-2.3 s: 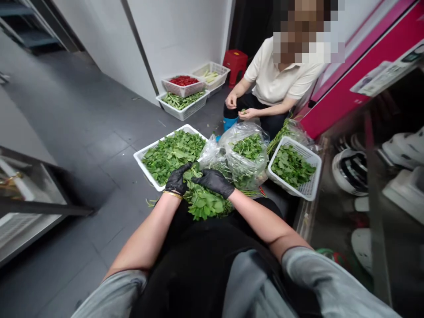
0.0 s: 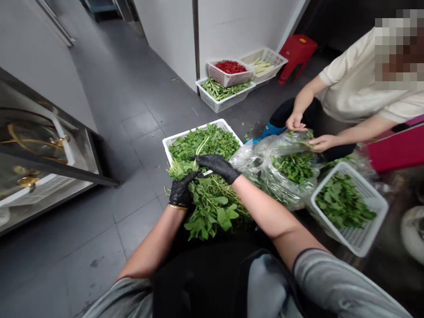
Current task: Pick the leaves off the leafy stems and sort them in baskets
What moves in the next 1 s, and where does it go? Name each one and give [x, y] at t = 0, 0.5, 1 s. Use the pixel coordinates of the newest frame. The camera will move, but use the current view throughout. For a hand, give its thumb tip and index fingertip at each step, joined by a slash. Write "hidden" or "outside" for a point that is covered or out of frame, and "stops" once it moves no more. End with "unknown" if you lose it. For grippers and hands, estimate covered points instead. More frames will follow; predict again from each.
bunch of leafy green stems: [197, 199] [210, 211] [221, 218]
left hand: [199, 173]/[195, 169] [218, 184]/[212, 175] [229, 192]/[222, 193]
right hand: [201, 155]/[202, 157] [216, 196]/[220, 200] [265, 156]/[254, 169]

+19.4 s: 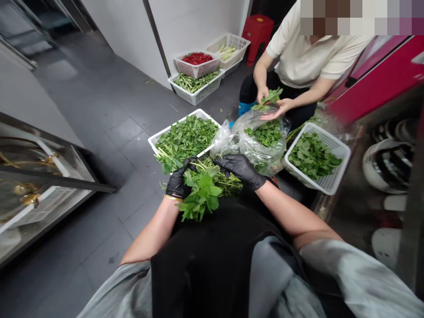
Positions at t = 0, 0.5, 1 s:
right hand: [212, 164]/[212, 172] [228, 146]/[228, 157] [181, 119]/[183, 117]

